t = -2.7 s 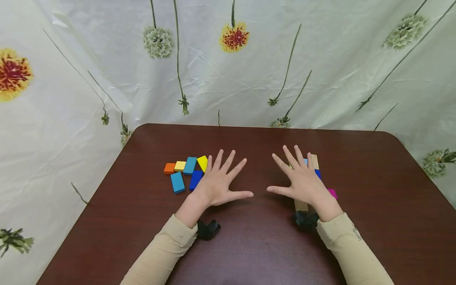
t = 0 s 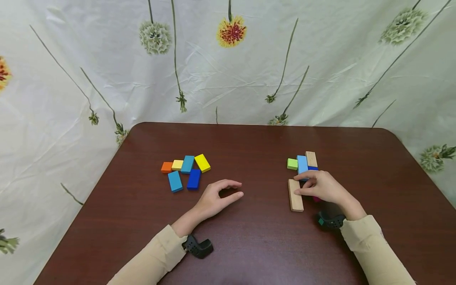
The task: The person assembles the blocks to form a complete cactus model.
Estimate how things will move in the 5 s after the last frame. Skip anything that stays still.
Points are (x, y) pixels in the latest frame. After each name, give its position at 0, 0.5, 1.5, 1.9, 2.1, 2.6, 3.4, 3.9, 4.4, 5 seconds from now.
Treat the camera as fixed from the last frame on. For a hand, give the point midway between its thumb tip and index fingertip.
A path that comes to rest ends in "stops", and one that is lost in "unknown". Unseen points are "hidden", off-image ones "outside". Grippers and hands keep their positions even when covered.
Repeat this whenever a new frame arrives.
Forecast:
long natural wood block: (296, 195) (287, 195) (261, 202) (254, 208) (252, 211) (250, 214) stops
left hand: (232, 190) (232, 192) (234, 212) (237, 219) (237, 221) (239, 227) stops
right hand: (286, 186) (278, 186) (253, 195) (246, 202) (243, 205) (239, 213) (246, 227) stops

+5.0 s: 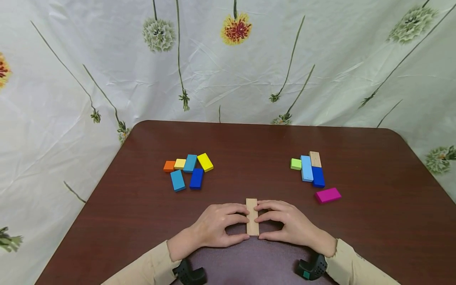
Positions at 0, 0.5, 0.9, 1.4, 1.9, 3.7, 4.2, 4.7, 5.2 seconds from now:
long light blue block: (306, 168) (306, 168) (306, 168) (306, 168) (306, 168) (307, 169) (306, 170) (290, 167) (269, 172)
right hand: (249, 230) (250, 231) (250, 225) (267, 190) (285, 164) (295, 167) (293, 167) (278, 165) (256, 170)

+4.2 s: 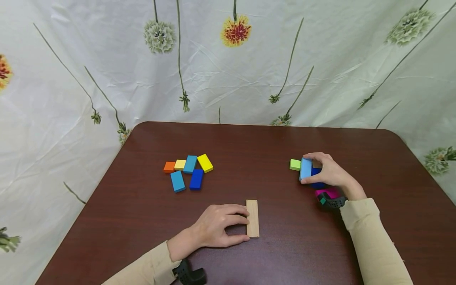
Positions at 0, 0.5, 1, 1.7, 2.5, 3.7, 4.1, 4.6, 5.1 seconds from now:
long natural wood block: hidden (253, 218) (253, 218) (252, 218) (253, 219) (253, 226) stops
long light blue block: (306, 170) (289, 168) (268, 172) (255, 178) (253, 186) (253, 191) stops
right hand: (293, 168) (278, 166) (256, 171) (245, 173) (243, 181) (243, 187) (242, 191) stops

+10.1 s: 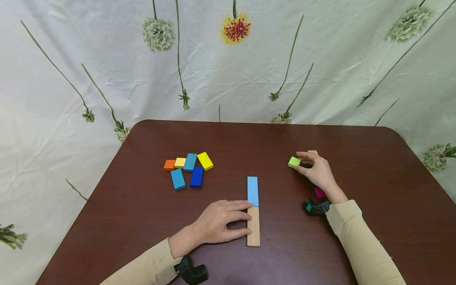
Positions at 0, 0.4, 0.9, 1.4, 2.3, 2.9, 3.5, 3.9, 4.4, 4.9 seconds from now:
small lime green block: (294, 162) (281, 164) (267, 166) (259, 168) (253, 170) stops
right hand: (286, 160) (273, 162) (260, 164) (251, 166) (246, 167) stops

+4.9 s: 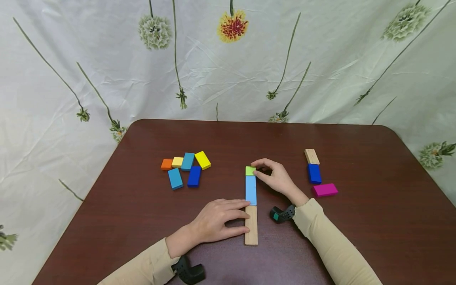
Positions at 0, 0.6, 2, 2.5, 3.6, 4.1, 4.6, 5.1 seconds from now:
dark blue block: (314, 174) (314, 174) (314, 174) (313, 173) (311, 173) (310, 173) (301, 175) (281, 182)
right hand: (243, 169) (247, 166) (297, 162) (300, 167) (301, 168) (298, 170) (287, 172) (268, 180)

